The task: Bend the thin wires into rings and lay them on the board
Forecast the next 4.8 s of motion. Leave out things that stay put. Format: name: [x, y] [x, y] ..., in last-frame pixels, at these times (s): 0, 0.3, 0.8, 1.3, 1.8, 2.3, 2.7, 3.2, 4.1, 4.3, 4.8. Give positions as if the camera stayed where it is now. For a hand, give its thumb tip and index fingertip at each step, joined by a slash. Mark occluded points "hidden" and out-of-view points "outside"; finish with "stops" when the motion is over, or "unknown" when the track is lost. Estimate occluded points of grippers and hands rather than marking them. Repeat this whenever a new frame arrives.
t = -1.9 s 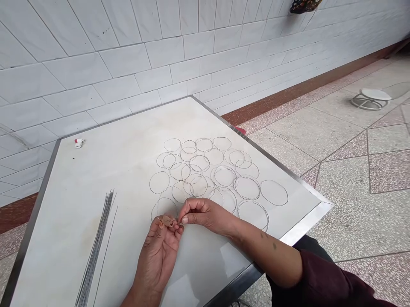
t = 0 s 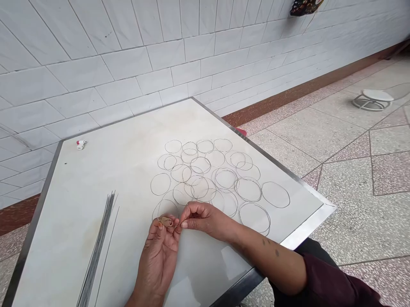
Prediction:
thin wire ring: [172, 218] [172, 218] [172, 216] [171, 217] [172, 218] [175, 218] [182, 220] [192, 230] stops
left hand: [163, 221]/[165, 225] [165, 220]/[165, 226] [162, 219]/[161, 223] [162, 219]/[159, 224] [162, 220]/[161, 225] [166, 220]/[166, 225] [172, 224]/[174, 229] [180, 227]/[184, 231] [184, 228]/[189, 231] [182, 227]/[189, 230] [182, 227]/[186, 233]
right hand: [181, 225]/[182, 225] [182, 225]/[185, 223] [186, 213]/[186, 212] [184, 219]/[184, 219] [184, 213]/[182, 213] [189, 209]/[180, 206] [191, 204]/[180, 205] [185, 220]/[179, 218] [187, 230]/[181, 228] [188, 226]/[183, 228] [187, 226]/[184, 227]

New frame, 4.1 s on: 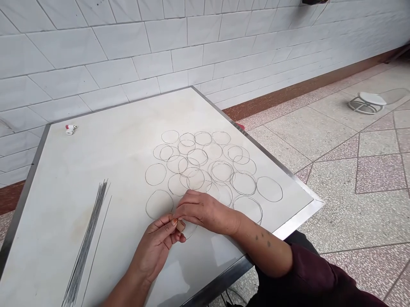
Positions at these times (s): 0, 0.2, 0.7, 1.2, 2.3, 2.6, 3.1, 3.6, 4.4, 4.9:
thin wire ring: [186, 224] [186, 224] [185, 221] [184, 220] [182, 218] [182, 214] [182, 205] [184, 205] [182, 213] [184, 227]
left hand: [178, 218]/[182, 221] [176, 217]/[182, 221] [175, 217]/[179, 223] [175, 215]/[176, 222] [168, 214]/[173, 223] [169, 215]/[173, 221] [174, 217]/[181, 220] [175, 216]/[179, 213] [167, 211]/[176, 209] [177, 216]/[179, 226]
right hand: [181, 220]/[174, 218] [181, 216]/[176, 218] [181, 216]/[177, 217] [182, 214]/[178, 219] [189, 200]/[184, 204] [191, 196]/[186, 198] [194, 193]/[189, 192] [193, 191]/[191, 190] [188, 195]/[183, 198] [181, 216]/[178, 215]

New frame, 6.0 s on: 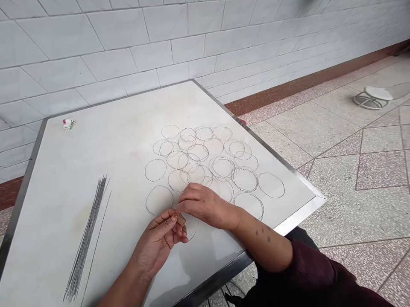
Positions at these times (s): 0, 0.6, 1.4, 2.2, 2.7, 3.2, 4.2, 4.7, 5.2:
thin wire ring: [186, 225] [187, 224] [188, 225] [194, 223] [190, 227] [178, 208] [170, 210] stops
left hand: [178, 215]/[178, 225] [176, 218]/[174, 226] [179, 217]/[181, 218] [181, 217]/[185, 219] [180, 218]/[185, 220] [169, 213]/[171, 217] [161, 210]/[161, 214] [162, 210]/[162, 214] [159, 209]/[158, 212]
right hand: [183, 209]/[176, 214] [182, 211]/[175, 214] [182, 211]/[177, 214] [182, 213]/[178, 215] [184, 212]/[180, 219] [182, 203]/[182, 185] [177, 222]/[169, 218] [177, 218]/[180, 215] [177, 217]/[176, 215]

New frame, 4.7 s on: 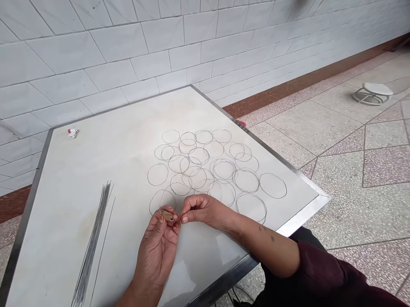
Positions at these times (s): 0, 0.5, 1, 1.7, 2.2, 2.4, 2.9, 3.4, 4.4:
thin wire ring: [173, 212] [171, 213] [167, 209] [172, 208] [173, 206] [173, 207] [170, 207] [171, 205] [196, 227]
left hand: [166, 214]/[166, 217] [163, 213]/[162, 216] [158, 211]/[156, 215] [163, 206]/[163, 209] [163, 208]/[166, 203] [164, 207]/[166, 203] [161, 208]/[162, 204] [162, 208]/[162, 207] [183, 219]/[186, 223]
right hand: [181, 221]/[183, 218] [180, 220]/[180, 219] [179, 214]/[177, 217] [182, 195]/[181, 197] [184, 195]/[182, 195] [184, 197]/[181, 196] [183, 199]/[181, 198] [182, 201]/[181, 195] [182, 219]/[184, 219]

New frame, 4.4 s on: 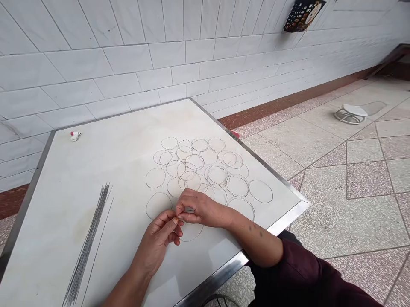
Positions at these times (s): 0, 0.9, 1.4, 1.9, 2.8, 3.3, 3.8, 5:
thin wire ring: [190, 225] [184, 221] [186, 228] [187, 228] [183, 219] [179, 215] [169, 210] [182, 284]
left hand: [179, 217]/[181, 222] [178, 218]/[180, 225] [175, 219]/[174, 225] [177, 220]/[175, 225] [172, 214]/[169, 216] [169, 211]/[166, 214] [157, 209]/[153, 210] [167, 257]/[163, 260]
right hand: [178, 217]/[180, 218] [181, 217]/[177, 218] [179, 214]/[175, 217] [181, 213]/[177, 219] [177, 209]/[172, 210] [176, 203]/[173, 205] [178, 202]/[176, 200] [182, 266]/[180, 261]

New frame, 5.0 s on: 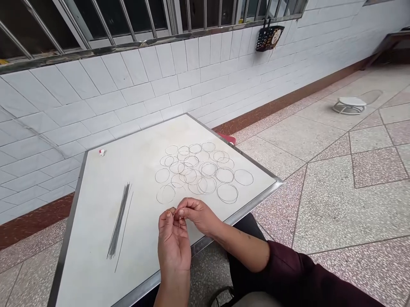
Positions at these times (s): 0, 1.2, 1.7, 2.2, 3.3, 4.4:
thin wire ring: [179, 223] [175, 216] [175, 216] [181, 221] [181, 224] [187, 223]
left hand: [170, 211]/[168, 213] [166, 217]/[164, 221] [167, 221]/[165, 224] [172, 224]/[169, 226] [172, 227]/[168, 230] [175, 228]/[171, 231]
right hand: [177, 211]/[178, 213] [181, 211]/[180, 206] [182, 220]/[178, 203] [180, 248]/[177, 199] [178, 253]/[176, 203] [184, 248]/[177, 206]

